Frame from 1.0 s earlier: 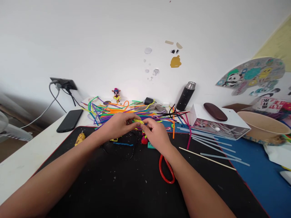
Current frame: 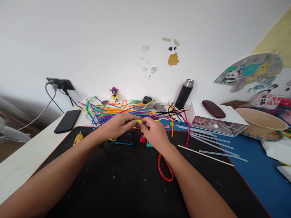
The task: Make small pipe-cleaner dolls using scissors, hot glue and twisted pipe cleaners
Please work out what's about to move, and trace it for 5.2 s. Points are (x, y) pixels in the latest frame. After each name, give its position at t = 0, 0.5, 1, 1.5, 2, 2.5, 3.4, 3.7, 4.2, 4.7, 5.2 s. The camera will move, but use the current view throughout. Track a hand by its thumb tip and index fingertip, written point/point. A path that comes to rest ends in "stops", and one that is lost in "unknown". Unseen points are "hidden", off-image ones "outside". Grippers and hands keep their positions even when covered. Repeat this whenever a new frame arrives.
left hand: (138, 122)/(144, 121) (136, 124)/(142, 123) (139, 124)/(142, 121) (139, 122)/(138, 118) (139, 124)/(138, 119) (139, 118)/(137, 121) stops
right hand: (139, 123)/(139, 124) (139, 125)/(139, 126) (139, 125)/(139, 125) (141, 118)/(140, 118) (140, 118)/(140, 121) (141, 116)/(142, 120) (141, 117)/(142, 121) (138, 121)/(140, 124) (138, 119)/(139, 122) (143, 116)/(142, 117) (139, 120)/(140, 120)

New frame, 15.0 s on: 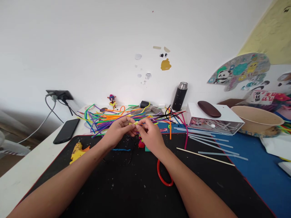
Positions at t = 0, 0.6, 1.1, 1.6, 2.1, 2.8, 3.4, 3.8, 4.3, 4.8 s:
left hand: (138, 124)/(135, 123) (140, 126)/(137, 125) (139, 125)/(138, 125) (140, 124)/(137, 126) (141, 126)/(136, 125) (139, 124)/(135, 124) (139, 127)/(137, 122) (139, 126)/(135, 124) (132, 127)/(134, 124) (139, 128)/(138, 120)
right hand: (137, 125)/(138, 127) (137, 121)/(139, 125) (138, 123)/(139, 126) (137, 123)/(138, 127) (136, 124)/(137, 128) (138, 121)/(139, 126) (139, 120)/(140, 125) (139, 120)/(140, 124) (132, 126)/(135, 127) (137, 121)/(138, 126)

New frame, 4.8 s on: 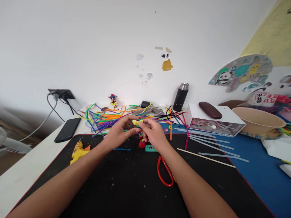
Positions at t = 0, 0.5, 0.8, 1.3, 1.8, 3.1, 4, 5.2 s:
left hand: (140, 128)/(139, 120) (138, 123)/(137, 125) (139, 122)/(137, 125) (139, 123)/(137, 127) (138, 122)/(135, 127) (134, 124)/(135, 122) (134, 124)/(137, 118) (137, 127)/(137, 126)

